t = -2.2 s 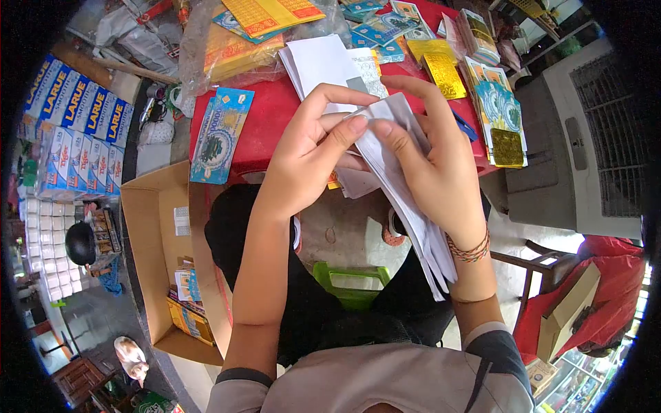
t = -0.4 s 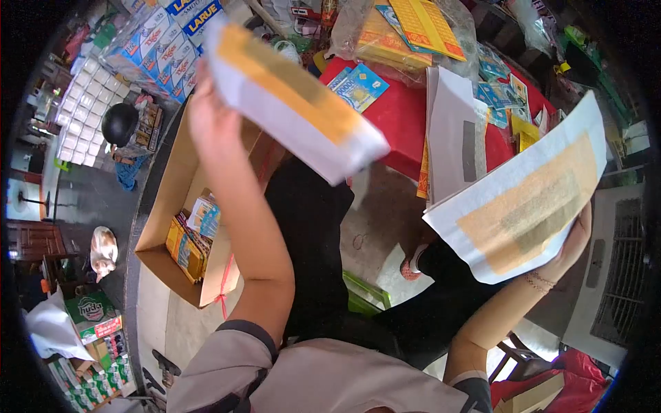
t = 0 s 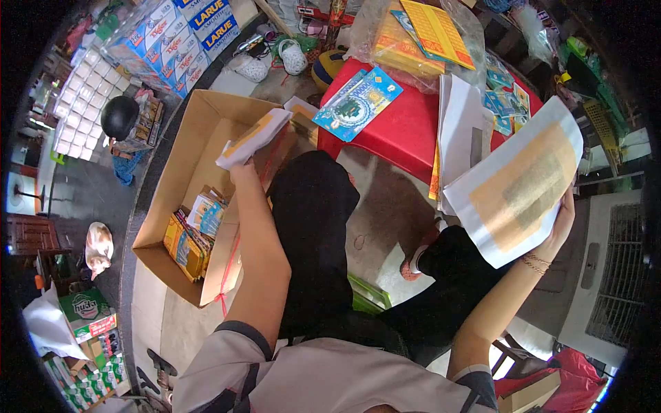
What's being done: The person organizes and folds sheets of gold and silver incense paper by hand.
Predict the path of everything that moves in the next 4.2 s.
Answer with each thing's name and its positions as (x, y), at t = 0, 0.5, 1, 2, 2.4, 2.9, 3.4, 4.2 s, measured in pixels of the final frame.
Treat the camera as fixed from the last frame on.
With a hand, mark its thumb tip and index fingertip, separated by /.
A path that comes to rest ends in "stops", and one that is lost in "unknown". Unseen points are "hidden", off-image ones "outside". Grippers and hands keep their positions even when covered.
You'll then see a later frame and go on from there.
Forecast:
white incense paper with orange and gold square: (525, 184) (524, 186) (520, 189) (519, 188) (532, 212) (501, 182) (485, 165) (500, 155)
white incense paper with orange and gold square: (254, 138) (261, 132) (231, 120) (278, 113) (296, 113) stops
left hand: (230, 147)/(222, 140) (244, 165)/(247, 158) (227, 115)/(229, 116) (263, 134)/(278, 131) (261, 47)/(274, 39) (486, 127)/(490, 131) (473, 125)/(472, 117) (452, 95)/(468, 109)
right hand: (565, 185)/(557, 168) (563, 181)/(554, 165) (564, 185)/(557, 169) (564, 184)/(557, 170) (571, 191)/(564, 171) (555, 169)/(547, 155) (529, 168)/(517, 158) (540, 165)/(533, 153)

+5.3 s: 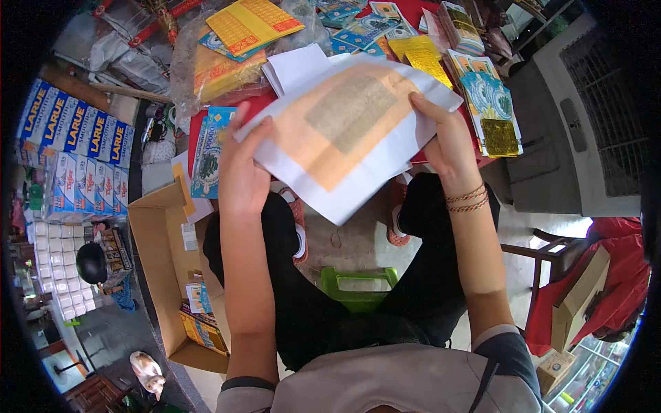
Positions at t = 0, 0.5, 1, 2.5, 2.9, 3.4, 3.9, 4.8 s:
white incense paper with orange and gold square: (349, 116) (359, 99) (339, 124) (332, 130) (334, 132) (307, 140) (310, 142) (337, 134)
left hand: (268, 119)/(249, 102) (271, 115)/(283, 104) (268, 130)/(263, 113) (371, 133)/(353, 100) (368, 135)/(355, 102) (381, 149)/(361, 104) (387, 146)/(366, 101) (364, 138)/(364, 113)
right hand: (416, 95)/(409, 84) (429, 92)/(423, 80) (419, 98)/(408, 106) (404, 110)/(414, 84) (404, 91)/(391, 83) (343, 122)/(343, 85) (365, 96)/(342, 81) (416, 68)/(376, 70)

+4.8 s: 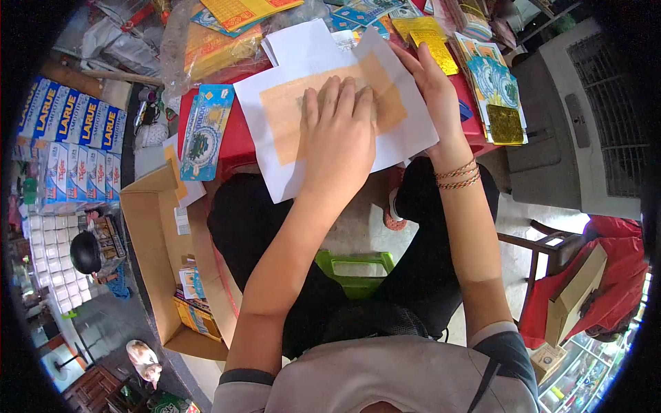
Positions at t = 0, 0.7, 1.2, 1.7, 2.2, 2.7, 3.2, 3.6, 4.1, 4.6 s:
white incense paper with orange and gold square: (336, 112) (365, 156) (366, 142) (334, 117) (342, 111) (345, 106) (350, 126) (355, 128) (345, 131) (353, 143)
left hand: (366, 116)/(365, 90) (331, 105)/(324, 77) (329, 110)/(330, 97) (276, 79)/(285, 76) (271, 82)/(282, 76) (260, 73)/(267, 53) (250, 77)/(266, 77) (287, 93)/(278, 67) (285, 94)/(275, 66) (290, 96)/(291, 88)
right hand: (424, 46)/(380, 46) (424, 94)/(405, 57) (451, 57)/(411, 53) (406, 78)/(390, 67) (421, 74)/(404, 61) (433, 67)/(417, 50) (438, 74)/(421, 76) (443, 82)/(427, 83) (415, 85)/(407, 65) (415, 90)/(407, 80)

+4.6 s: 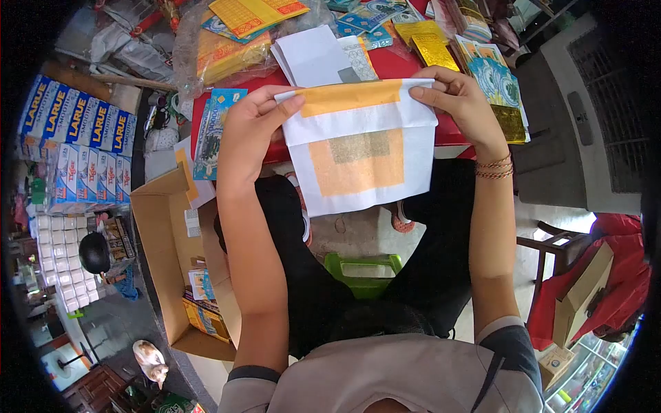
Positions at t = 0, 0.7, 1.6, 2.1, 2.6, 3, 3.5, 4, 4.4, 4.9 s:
white incense paper with orange and gold square: (359, 142) (372, 165) (368, 140) (377, 163) (331, 88) (342, 74) (365, 86) (366, 99) (352, 101) (350, 101)
left hand: (300, 99)/(300, 92) (339, 102)/(337, 102) (297, 90)/(300, 93) (347, 117)/(338, 90) (265, 87)/(269, 88) (325, 107)/(336, 90) (304, 107)/(303, 85) (304, 109)/(305, 96) (289, 90)/(288, 81) (287, 83)/(277, 66)
right hand: (416, 91)/(409, 83) (365, 106)/(372, 92) (418, 79)/(418, 77) (400, 98)/(400, 91) (451, 58)/(445, 46) (392, 83)/(389, 88) (422, 91)/(414, 67) (418, 68)/(404, 63) (412, 67)/(402, 64) (399, 65)/(400, 64)

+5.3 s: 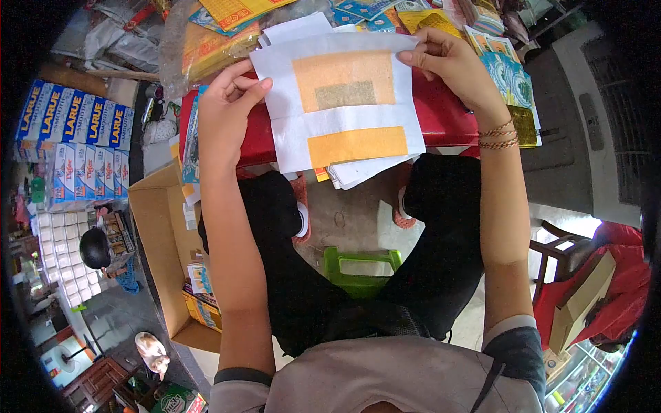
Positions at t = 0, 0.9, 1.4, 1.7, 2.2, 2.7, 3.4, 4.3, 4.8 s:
white incense paper with orange and gold square: (344, 101) (343, 120) (343, 130) (343, 132) (345, 137) stops
left hand: (269, 83)/(261, 65) (272, 98)/(269, 86) (266, 121)/(272, 109) (262, 125)/(271, 112) (270, 141)/(275, 119) (284, 163)/(274, 130) (304, 162)/(300, 104) (303, 147)/(302, 121) (304, 145)/(305, 122)
right hand: (404, 56)/(406, 52) (396, 69)/(390, 62) (402, 102)/(388, 92) (402, 106)/(389, 96) (400, 108)/(392, 99) (407, 107)/(403, 100) (408, 108)/(403, 102) unknown

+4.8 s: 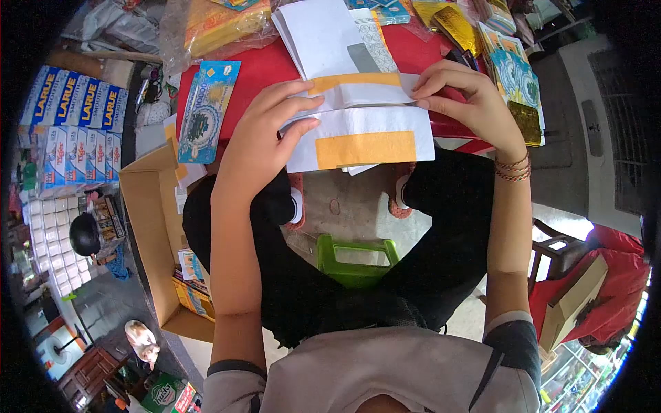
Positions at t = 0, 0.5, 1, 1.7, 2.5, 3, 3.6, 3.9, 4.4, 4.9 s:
left hand: (313, 124)/(316, 101) (311, 119)/(313, 106) (310, 120)/(320, 105) (333, 114)/(344, 91) (347, 107)/(339, 94) (301, 100)/(301, 84) (298, 104)/(298, 88) (295, 104)/(294, 85) (343, 176)/(368, 125) (309, 147)/(336, 103)
right hand: (427, 102)/(425, 95) (425, 112)/(425, 104) (427, 105)/(428, 98) (399, 110)/(404, 89) (377, 115)/(369, 91) (379, 97)/(369, 81) (382, 82)/(367, 55) (400, 100)/(386, 79) (424, 84)/(408, 78) (443, 49)/(437, 43)

